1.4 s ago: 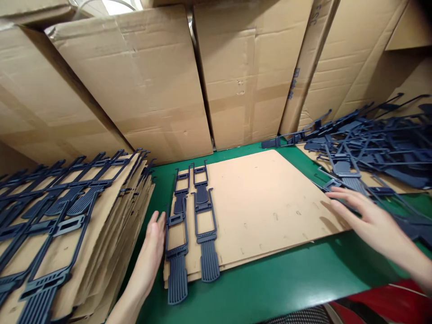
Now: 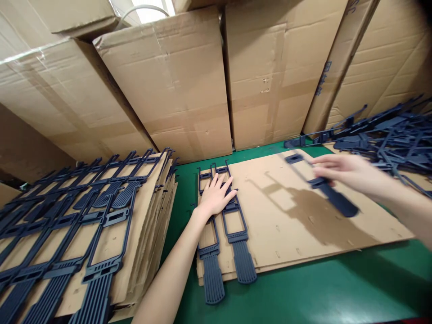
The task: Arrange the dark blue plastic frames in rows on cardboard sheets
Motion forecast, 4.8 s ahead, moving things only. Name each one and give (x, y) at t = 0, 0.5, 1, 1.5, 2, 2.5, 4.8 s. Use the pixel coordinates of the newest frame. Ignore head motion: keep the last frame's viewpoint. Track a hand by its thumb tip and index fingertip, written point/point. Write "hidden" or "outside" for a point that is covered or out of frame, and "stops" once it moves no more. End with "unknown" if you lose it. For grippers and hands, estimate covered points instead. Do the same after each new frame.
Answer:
short dark blue plastic frame: (317, 182) (251, 183) (247, 182) (245, 183) stops
right hand: (314, 168)/(312, 166) (261, 195)/(259, 198) (259, 202)/(258, 201) (257, 201)/(253, 199) (257, 200)/(251, 198) (255, 205)/(248, 198) unknown

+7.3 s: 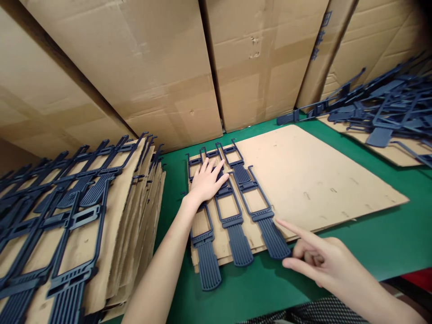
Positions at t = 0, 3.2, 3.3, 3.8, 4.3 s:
short dark blue plastic frame: hidden (362, 140) (330, 132) (297, 149) (291, 158)
right hand: (286, 257)/(277, 221) (356, 158)/(368, 152) (323, 150)/(343, 142) (306, 154)/(315, 145) (302, 160)/(296, 144)

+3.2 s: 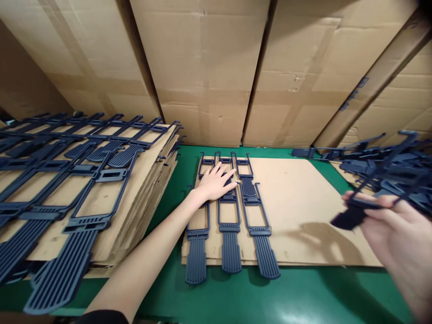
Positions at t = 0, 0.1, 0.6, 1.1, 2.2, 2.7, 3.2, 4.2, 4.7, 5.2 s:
short dark blue plastic frame: (371, 193) (345, 177) (307, 183) (297, 189) (292, 200) (284, 198) (279, 191) (270, 178) stops
right hand: (361, 207)/(374, 206) (334, 190)/(354, 189) (316, 189)/(327, 183) (312, 193)/(310, 177) (293, 194)/(291, 194) (288, 202)/(284, 203) (289, 202)/(284, 202) (278, 207)/(270, 194) (272, 200)/(267, 192) (272, 201)/(265, 191)

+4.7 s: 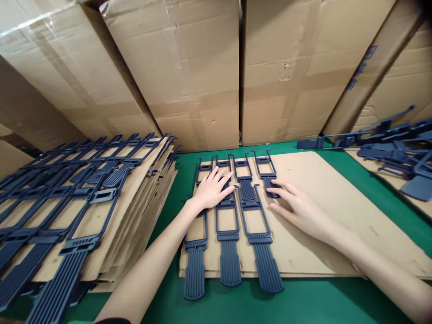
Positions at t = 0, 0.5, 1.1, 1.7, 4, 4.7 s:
long dark blue plastic frame: hidden hidden hidden hidden (431, 157) (307, 218)
right hand: (273, 203)/(268, 194) (273, 205)/(266, 193) (275, 203)/(268, 191) (272, 205)/(264, 192) outside/(431, 153) (321, 219)/(317, 220)

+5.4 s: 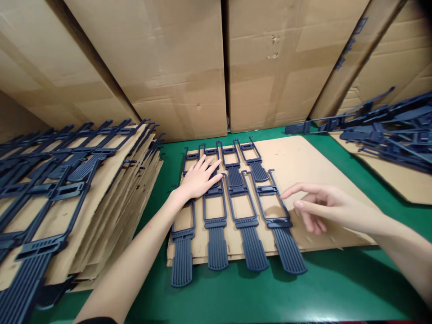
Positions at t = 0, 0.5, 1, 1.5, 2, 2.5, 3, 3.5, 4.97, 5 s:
long dark blue plastic frame: (246, 219) (246, 219) (246, 219) (246, 219) (246, 219) (246, 219) (244, 221) (258, 211) (292, 220) (293, 220)
long dark blue plastic frame: (277, 219) (280, 224) (306, 228) (310, 223) (311, 230) (288, 220) stops
long dark blue plastic frame: (215, 220) (215, 220) (215, 220) (215, 220) (215, 220) (215, 220) (215, 220) (215, 220) (221, 218) (219, 211)
right hand: (295, 205)/(281, 203) (272, 197)/(261, 189) (301, 192)/(293, 184) (306, 171)/(303, 166) (291, 202)/(283, 195) (274, 193)/(266, 187) (230, 213)/(244, 218) (249, 200)/(256, 209) (304, 202)/(313, 223) (305, 204)/(314, 224)

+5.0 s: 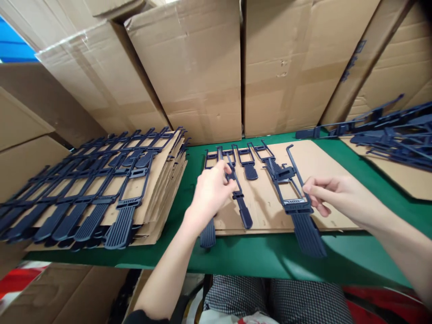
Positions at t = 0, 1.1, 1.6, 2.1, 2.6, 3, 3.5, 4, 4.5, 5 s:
long dark blue plastic frame: (296, 202) (264, 207) (261, 204) stops
long dark blue plastic frame: (237, 192) (234, 203) (234, 205) (233, 207) (232, 206) (232, 208) (231, 209) (230, 208) (234, 207) (233, 206)
left hand: (229, 183)/(232, 177) (227, 189)/(227, 192) (235, 196)/(238, 184) (219, 200)/(220, 185) (221, 204)/(223, 187) (227, 208)/(222, 182) (220, 199)/(219, 181) (229, 188)/(233, 171) (241, 190)/(243, 175) (258, 185)/(261, 168)
right hand: (303, 185)/(311, 202) (265, 187)/(284, 197) (263, 184)/(277, 195) (266, 179)/(273, 190) (231, 215)/(223, 196) (228, 211)/(222, 197) (221, 202)/(221, 190) (247, 181)/(245, 180) (251, 194)/(246, 188) (277, 172)/(274, 170)

